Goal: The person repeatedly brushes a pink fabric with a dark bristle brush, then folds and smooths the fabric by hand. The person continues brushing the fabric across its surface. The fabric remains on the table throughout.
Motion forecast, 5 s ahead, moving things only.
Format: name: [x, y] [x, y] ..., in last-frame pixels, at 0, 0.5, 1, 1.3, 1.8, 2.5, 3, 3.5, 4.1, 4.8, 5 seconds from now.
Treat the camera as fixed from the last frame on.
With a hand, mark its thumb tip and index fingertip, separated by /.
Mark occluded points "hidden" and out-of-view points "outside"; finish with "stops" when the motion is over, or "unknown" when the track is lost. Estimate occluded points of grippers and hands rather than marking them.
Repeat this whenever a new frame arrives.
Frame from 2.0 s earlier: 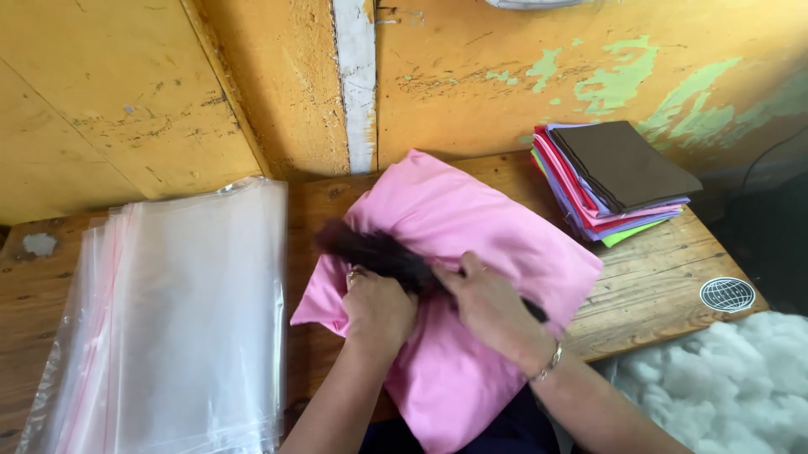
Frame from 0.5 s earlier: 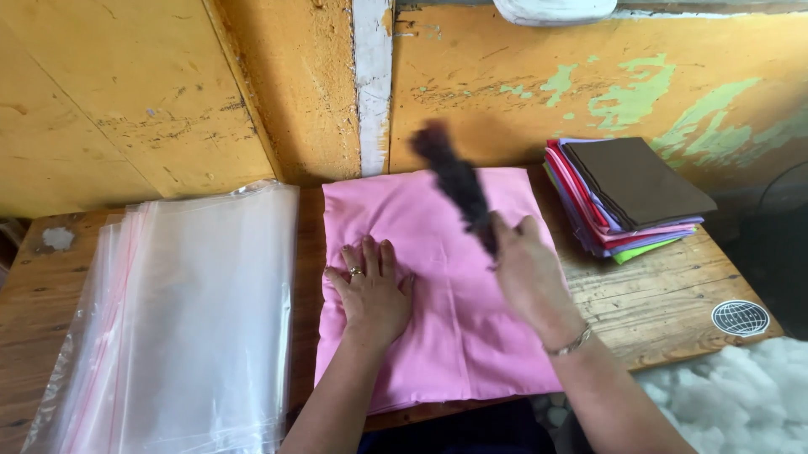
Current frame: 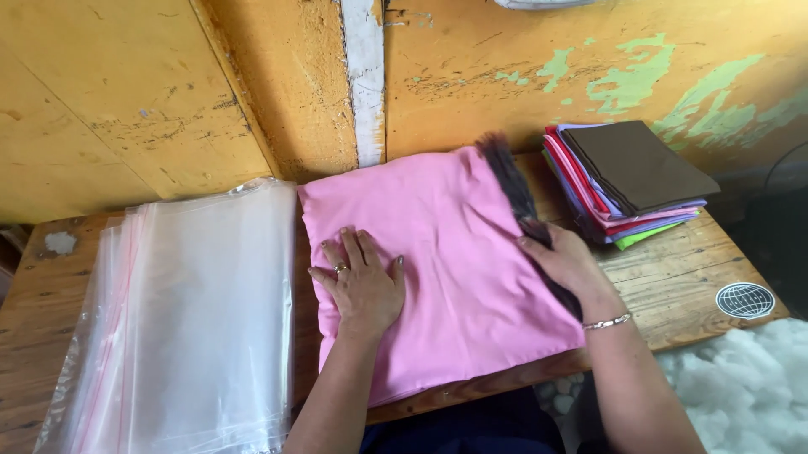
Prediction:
pink fabric cushion: [432, 271] [428, 262] [460, 252] [460, 250] [456, 248] [444, 275] [446, 272] [442, 287] [464, 295] stops
dark bristle brush: [525, 217] [449, 209] [513, 203] [441, 260] [419, 267] [406, 262] [386, 277] [500, 212] [427, 287] [471, 229] [544, 203]
left hand: [400, 261]/[359, 235] [381, 274]/[380, 250] [430, 281]/[416, 264] [428, 285]/[387, 269] [435, 295]/[429, 265] [400, 276]/[376, 255] [415, 269]/[386, 242] [429, 268]/[406, 234] [482, 337]/[458, 262] [417, 278]/[388, 243] [425, 279]/[396, 241]
right hand: [520, 237]/[526, 226] [465, 261]/[462, 218] [527, 233]/[531, 215] [479, 291]/[470, 269] [455, 301]/[438, 272] [448, 283]/[430, 261] [426, 300]/[406, 273] [515, 235]/[521, 222] [464, 282]/[445, 268] [513, 258]/[512, 250] [561, 220]/[564, 226]

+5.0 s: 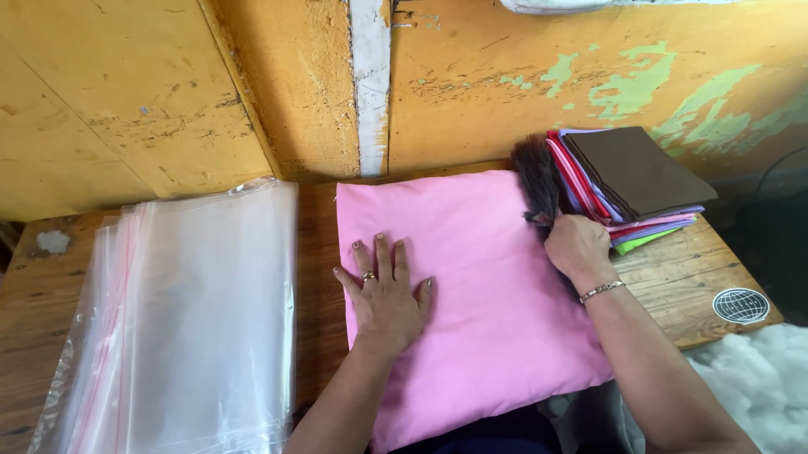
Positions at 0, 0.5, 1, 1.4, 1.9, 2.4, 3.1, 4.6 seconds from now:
dark bristle brush: [544, 208] [465, 233] [408, 295] [550, 218] [537, 212] [473, 234] [482, 242] [548, 243]
right hand: [561, 225]/[563, 231] [497, 249]/[497, 250] [460, 316]/[445, 311] [554, 246]/[558, 245] [542, 244]/[551, 231] [502, 263]/[496, 249] [514, 271]/[509, 255] [553, 270]/[561, 250]

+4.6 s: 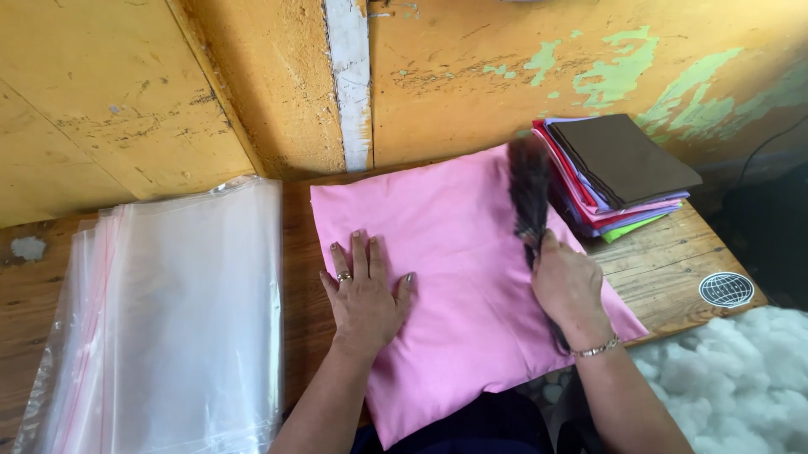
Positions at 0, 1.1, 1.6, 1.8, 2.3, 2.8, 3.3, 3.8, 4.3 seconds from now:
pink fabric cushion: [454, 288] [449, 279] [454, 277] [448, 271] [447, 274] [450, 270] [455, 276] [446, 276] [423, 290]
dark bristle brush: [534, 233] [546, 243] [455, 296] [552, 252] [531, 250] [543, 244] [430, 277] [465, 239] [541, 200]
left hand: [408, 278]/[373, 241] [414, 278]/[376, 241] [405, 280]/[368, 238] [404, 280]/[368, 240] [406, 280]/[369, 240] [403, 282]/[367, 236] [459, 329]/[426, 285] [454, 298]/[416, 243] [397, 320]/[375, 281]
right hand: [540, 260]/[548, 240] [561, 275]/[564, 265] [495, 332]/[485, 305] [566, 289]/[569, 267] [542, 290]/[549, 262] [560, 275]/[563, 249] [467, 306]/[454, 279] [494, 276]/[486, 247] [547, 223]/[566, 200]

